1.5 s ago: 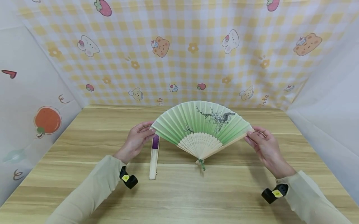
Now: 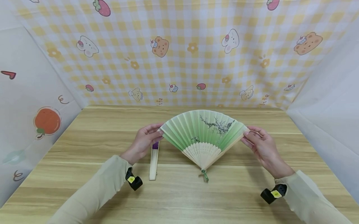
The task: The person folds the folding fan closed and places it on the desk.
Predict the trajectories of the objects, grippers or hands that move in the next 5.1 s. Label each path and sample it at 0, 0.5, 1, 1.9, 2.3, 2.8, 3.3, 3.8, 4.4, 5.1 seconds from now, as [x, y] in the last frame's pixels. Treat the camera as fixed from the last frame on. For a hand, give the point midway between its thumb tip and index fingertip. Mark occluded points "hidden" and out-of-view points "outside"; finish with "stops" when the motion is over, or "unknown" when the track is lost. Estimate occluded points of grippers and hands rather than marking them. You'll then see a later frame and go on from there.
left hand: [160, 129] [162, 129] [164, 127] [166, 124] [167, 122] [169, 122] [171, 121] [173, 119] [177, 118] [180, 118]
right hand: [246, 131] [245, 132] [243, 130] [239, 128] [237, 127] [235, 127] [233, 126] [229, 125] [227, 125] [225, 124]

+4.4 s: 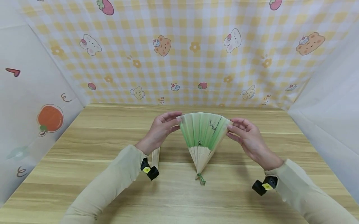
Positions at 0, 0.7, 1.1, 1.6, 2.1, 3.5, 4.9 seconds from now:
left hand: [179, 117] [182, 116] [183, 117] [185, 117] [186, 118] [193, 119] [196, 120]
right hand: [229, 124] [226, 123] [224, 123] [223, 123] [223, 123] [218, 122] [215, 122]

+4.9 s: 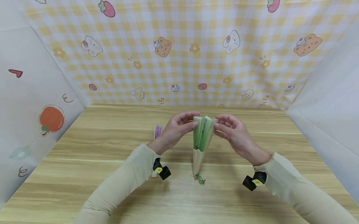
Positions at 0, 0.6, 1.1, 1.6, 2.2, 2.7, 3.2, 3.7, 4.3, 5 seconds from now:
green bamboo folding fan: [201, 143] [201, 143] [201, 143] [198, 143] [198, 144] [198, 144] [196, 143] [194, 142] [194, 146] [193, 148]
left hand: [196, 119] [198, 120] [198, 120] [198, 120] [199, 120] [198, 118] [195, 115] [192, 115] [190, 121] [189, 125]
right hand: [214, 121] [214, 122] [212, 122] [207, 124] [207, 123] [205, 121] [199, 116] [194, 116] [194, 121] [193, 126]

